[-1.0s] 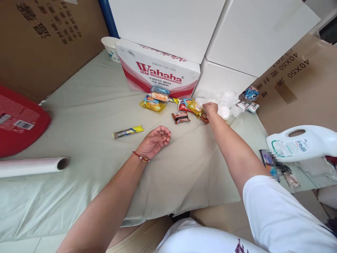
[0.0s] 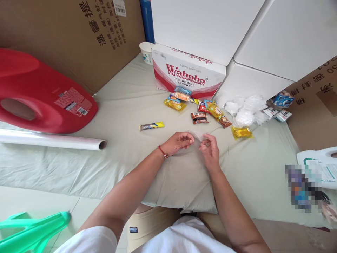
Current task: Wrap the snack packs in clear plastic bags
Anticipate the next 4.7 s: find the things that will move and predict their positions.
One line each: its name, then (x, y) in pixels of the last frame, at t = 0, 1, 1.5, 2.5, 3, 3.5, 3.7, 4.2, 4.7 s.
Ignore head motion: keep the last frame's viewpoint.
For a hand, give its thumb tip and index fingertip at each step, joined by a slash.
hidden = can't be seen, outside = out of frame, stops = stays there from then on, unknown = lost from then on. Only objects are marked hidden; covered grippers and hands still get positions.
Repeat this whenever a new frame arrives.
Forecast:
clear plastic wrap sheet: (196, 136) (196, 140) (199, 132) (193, 136) (197, 141) (201, 149) (200, 149) (192, 155) (195, 159)
left hand: (195, 141)/(193, 143) (197, 143)/(195, 144) (186, 131)/(183, 132) (190, 132)/(186, 135) (193, 139)/(191, 139) (192, 135)/(190, 134) (192, 136)/(194, 135) (188, 135)/(197, 134) (197, 153)/(202, 147)

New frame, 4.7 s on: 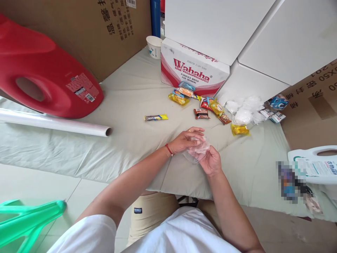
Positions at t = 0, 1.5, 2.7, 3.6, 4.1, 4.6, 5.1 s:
clear plastic wrap sheet: (197, 149) (207, 151) (205, 150) (202, 152) (198, 157) (201, 153) (200, 149)
left hand: (200, 143)/(204, 139) (187, 125)/(183, 131) (178, 122)/(173, 121) (196, 159)/(194, 162) (189, 154)/(189, 160) (186, 152)/(187, 150) (190, 143)/(194, 143)
right hand: (204, 146)/(202, 144) (230, 155)/(231, 158) (227, 167)/(225, 166) (197, 161)/(196, 164) (203, 157)/(204, 160) (206, 155)/(207, 157) (209, 151)/(209, 152)

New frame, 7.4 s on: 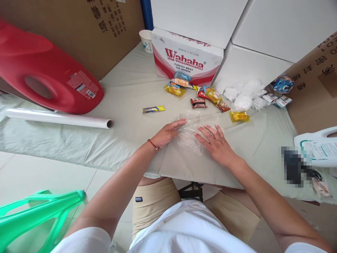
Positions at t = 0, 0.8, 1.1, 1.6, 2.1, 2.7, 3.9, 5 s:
clear plastic wrap sheet: (195, 132) (201, 140) (202, 146) (199, 142) (197, 136) (198, 137) (197, 138) (194, 137)
brown snack pack: (223, 107) (223, 107) (223, 107) (223, 107) (223, 107) (223, 107) (196, 129) (191, 133)
left hand: (182, 133)/(189, 123) (188, 122)/(189, 123) (192, 128)/(192, 124) (192, 127)/(192, 118) (186, 124)/(186, 116) (184, 126)/(178, 116) (181, 124)/(177, 116) (176, 123)/(176, 115)
right hand: (207, 142)/(193, 136) (175, 160)/(174, 157) (164, 175)/(162, 171) (215, 129)/(221, 124) (220, 125)/(221, 122) (220, 127)/(220, 124) (200, 120)/(199, 128) (202, 119)/(200, 116)

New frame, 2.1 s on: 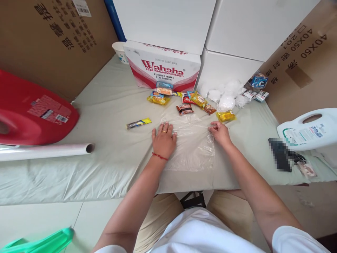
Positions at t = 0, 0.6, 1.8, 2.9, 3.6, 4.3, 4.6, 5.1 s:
brown snack pack: (210, 109) (210, 109) (187, 138) (183, 142) stops
brown snack pack with dark stripe: (185, 110) (185, 110) (185, 110) (185, 110) (187, 106) (184, 139) (181, 139) (182, 138)
left hand: (176, 134)/(175, 126) (174, 136)/(166, 127) (170, 134)/(166, 127) (166, 135)/(165, 126) stops
right hand: (209, 128)/(210, 125) (210, 130)/(210, 127) (190, 128)/(190, 136) (192, 126)/(189, 123) (188, 114)/(186, 102) (187, 147)/(183, 135) (184, 146)/(178, 135) (184, 146)/(179, 133)

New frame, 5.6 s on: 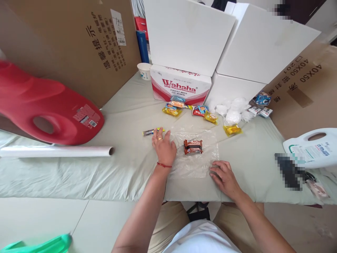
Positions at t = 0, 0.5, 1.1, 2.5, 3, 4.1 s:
clear plastic wrap sheet: (194, 152) (193, 150) (193, 140) (192, 140) (191, 140) (184, 146)
brown snack pack: (193, 150) (193, 150) (193, 150) (195, 149) (196, 150) (184, 149)
brown snack pack with dark stripe: (193, 145) (193, 145) (193, 145) (195, 143) (195, 144) (186, 144)
left hand: (172, 141)/(170, 131) (177, 178)/(181, 158) (172, 143)/(171, 148) (194, 147)/(196, 141) (193, 146)/(195, 141) unknown
right hand: (214, 174)/(209, 170) (214, 159)/(211, 162) (212, 137)/(212, 138) (205, 127)/(202, 126) (191, 128)/(193, 128) (193, 155)/(183, 151)

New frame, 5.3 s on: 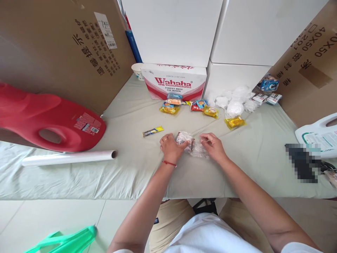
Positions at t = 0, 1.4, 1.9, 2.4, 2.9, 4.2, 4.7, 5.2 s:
clear plastic wrap sheet: (190, 143) (243, 137) (275, 120) (271, 102) (267, 102) stops
brown snack pack: (185, 144) (243, 139) (275, 121) (271, 103) (267, 104) stops
brown snack pack with dark stripe: (185, 140) (243, 135) (275, 118) (271, 101) (267, 100) stops
clear plastic wrap sheet: hidden hidden hidden hidden hidden (206, 131) (211, 138) hidden
left hand: (187, 141)/(175, 135) (199, 148)/(202, 145) (206, 145)/(210, 146) (206, 143)/(212, 145) (200, 140)/(195, 142) (200, 125)/(198, 128) (205, 129)/(201, 131) (199, 124)/(195, 128)
right hand: (199, 142)/(197, 140) (247, 141)/(252, 135) (275, 116)/(279, 117) (269, 98)/(269, 103) (265, 104)/(261, 108) (214, 133)/(215, 134) (223, 136)/(223, 134) unknown

